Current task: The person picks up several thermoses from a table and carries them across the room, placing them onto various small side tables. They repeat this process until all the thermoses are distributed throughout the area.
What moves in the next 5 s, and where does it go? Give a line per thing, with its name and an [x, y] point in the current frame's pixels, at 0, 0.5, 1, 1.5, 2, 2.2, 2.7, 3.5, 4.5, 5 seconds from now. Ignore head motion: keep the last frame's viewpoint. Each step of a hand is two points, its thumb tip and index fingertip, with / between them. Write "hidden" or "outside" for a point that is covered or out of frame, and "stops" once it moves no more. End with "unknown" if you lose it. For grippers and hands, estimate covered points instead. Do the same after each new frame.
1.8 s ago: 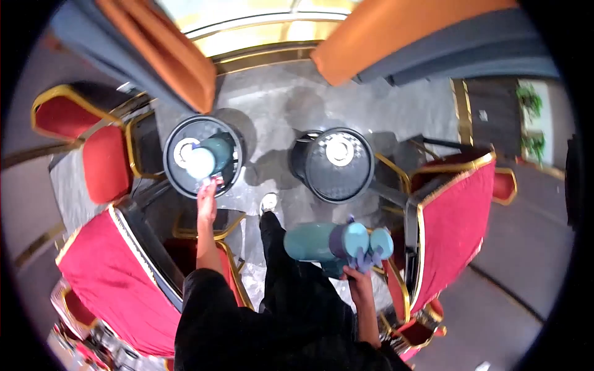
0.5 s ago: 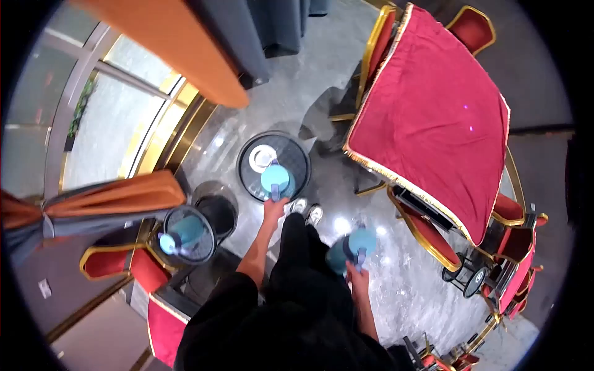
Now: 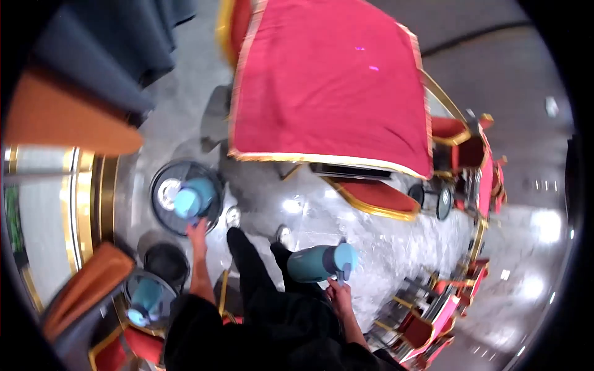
teal-blue thermos: [321, 262] [445, 289] [482, 271] [498, 220] [504, 166] [509, 141] [477, 74] [421, 36] [480, 78] hidden
left hand: [204, 220]/[199, 218] [312, 250]/[309, 244] [451, 270]/[451, 256] [472, 221]/[467, 210] [484, 169]/[478, 158] [490, 145]/[485, 135] [465, 80]/[459, 71] [421, 37]/[418, 27] [482, 139]/[479, 138] [463, 162]/[463, 160]
right hand: [330, 280]/[334, 290] [389, 284]/[385, 293] [441, 271]/[436, 276] [463, 228]/[461, 229] [479, 174]/[478, 174] [486, 151]/[484, 153] [470, 141]/[468, 143] [457, 117]/[456, 119] [478, 158]/[477, 158] [482, 204]/[480, 201]

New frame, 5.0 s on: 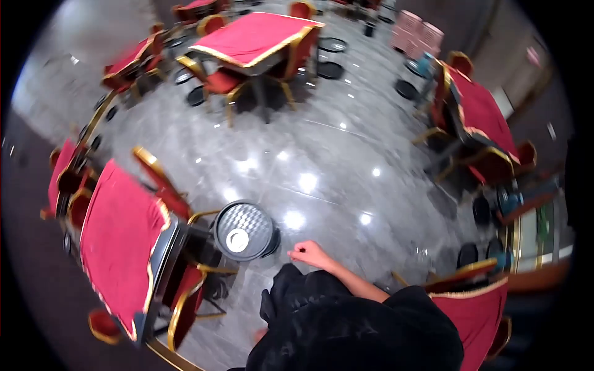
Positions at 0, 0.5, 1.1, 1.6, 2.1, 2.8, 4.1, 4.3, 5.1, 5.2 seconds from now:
left hand: [265, 317]/[266, 321] [261, 198]/[258, 198] [321, 105]/[318, 106] [345, 62]/[343, 64] [354, 23]/[354, 24] [341, 11]/[340, 12] outside outside outside outside
right hand: [290, 252]/[298, 259] [363, 213]/[361, 216] [387, 133]/[386, 135] [390, 56]/[389, 58] [394, 47]/[392, 48] [373, 24]/[373, 26] [321, 2]/[322, 3] [316, 4]/[316, 4] outside outside

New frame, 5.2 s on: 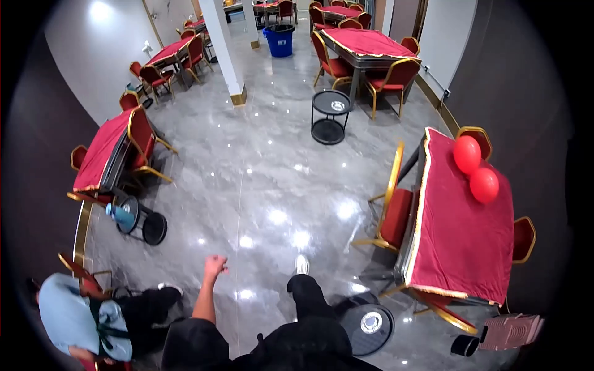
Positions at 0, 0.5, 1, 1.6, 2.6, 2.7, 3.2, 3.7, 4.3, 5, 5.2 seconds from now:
left hand: [226, 262]/[225, 267] [233, 218]/[234, 225] [233, 87]/[231, 91] [241, 78]/[241, 80] [295, 23]/[296, 24] [296, 22]/[297, 23] [304, 15]/[306, 16] [302, 12]/[303, 13] [297, 10]/[297, 11] [287, 8]/[288, 9] [291, 8]/[291, 8]
right hand: [353, 345]/[351, 349] [333, 153]/[330, 155] [302, 144]/[303, 146] [285, 49]/[284, 50] [292, 19]/[294, 21] [293, 19]/[295, 21] [302, 15]/[303, 17] [296, 10]/[297, 11] [294, 8]/[294, 9] [300, 5]/[300, 6] [308, 9]/[308, 10]

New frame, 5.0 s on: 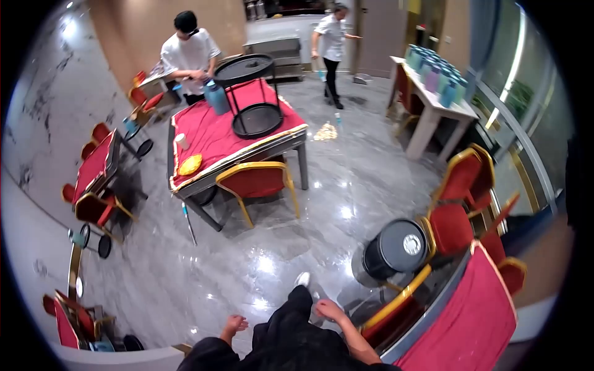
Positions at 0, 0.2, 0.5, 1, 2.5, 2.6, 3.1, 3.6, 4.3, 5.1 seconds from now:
teal-blue thermos: [447, 94] [447, 94] [447, 94] [447, 94] [448, 92] [450, 92] [451, 90] [444, 88] [440, 87] [415, 87]
purple thermos: [432, 81] [432, 81] [432, 81] [432, 81] [432, 81] [432, 81] [432, 79] [427, 75] [424, 81] [403, 93]
left hand: [241, 318]/[245, 319] [263, 295]/[265, 298] [316, 211]/[316, 215] [340, 174]/[339, 175] [421, 91]/[421, 94] [423, 88]/[422, 90] [431, 68]/[428, 69] [427, 65]/[425, 65] [429, 73]/[428, 73] [411, 80]/[417, 84]
right hand: [313, 307]/[316, 312] [356, 289]/[355, 293] [374, 267]/[375, 267] [408, 187]/[406, 190] [451, 85]/[452, 88] [453, 85]/[454, 87] [453, 81]/[454, 81] [446, 80]/[447, 80] [446, 79]/[449, 81] [420, 71]/[425, 77]

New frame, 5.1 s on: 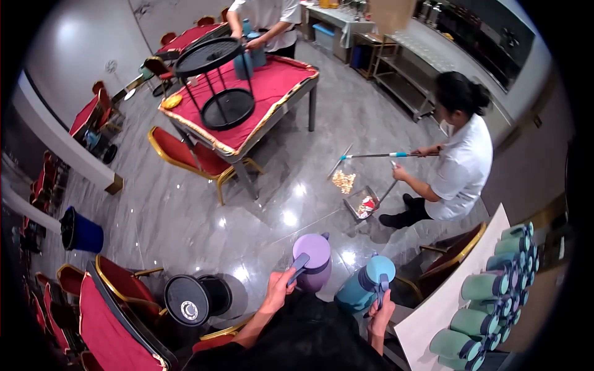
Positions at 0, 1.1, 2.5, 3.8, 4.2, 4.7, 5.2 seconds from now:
teal-blue thermos: [366, 285] [189, 152] [95, 155] [47, 227] [43, 243] [41, 246] [38, 244]
purple thermos: [312, 261] [150, 186] [77, 188] [44, 242] [42, 262] [38, 269] [34, 263]
left hand: [292, 268]/[290, 286] [139, 197]/[146, 206] [81, 189]/[83, 191] [47, 241]/[47, 240] [44, 262]/[44, 261] [40, 270]/[40, 270] [36, 265]/[36, 265]
right hand: [390, 291]/[378, 308] [192, 155]/[199, 159] [97, 153]/[98, 151] [48, 224]/[48, 222] [43, 240]/[42, 239] [40, 243]/[40, 242] [36, 240]/[36, 240]

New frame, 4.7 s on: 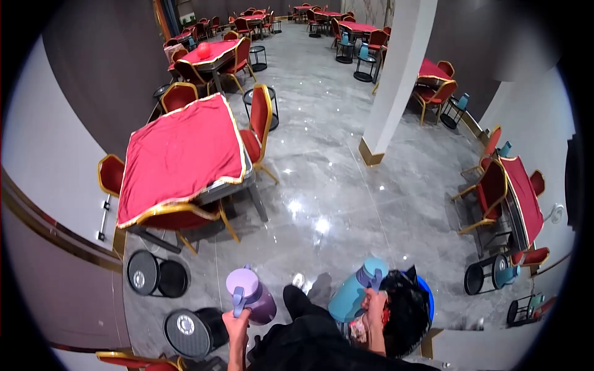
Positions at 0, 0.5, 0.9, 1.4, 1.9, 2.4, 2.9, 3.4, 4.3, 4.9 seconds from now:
teal-blue thermos: [357, 289] [357, 184] [360, 133] [346, 71] [341, 47] [342, 34] [332, 25] [329, 19] [314, 13] [314, 15]
purple thermos: [251, 295] [281, 150] [307, 92] [296, 58] [289, 44] [299, 29] [304, 21] [301, 16] [295, 14] [298, 11]
left hand: [249, 310]/[247, 317] [277, 159]/[274, 163] [303, 95]/[301, 98] [294, 59]/[293, 59] [284, 42]/[286, 43] [296, 27]/[297, 28] [302, 20]/[303, 21] [299, 15]/[300, 16] [293, 13]/[293, 14] [298, 11]/[297, 11]
right hand: [367, 290]/[371, 297] [372, 181]/[374, 187] [377, 129]/[374, 131] [352, 69]/[351, 71] [347, 44]/[348, 45] [347, 32]/[345, 33] [337, 23]/[336, 24] [331, 18]/[331, 18] [315, 12]/[316, 12] [315, 15]/[315, 14]

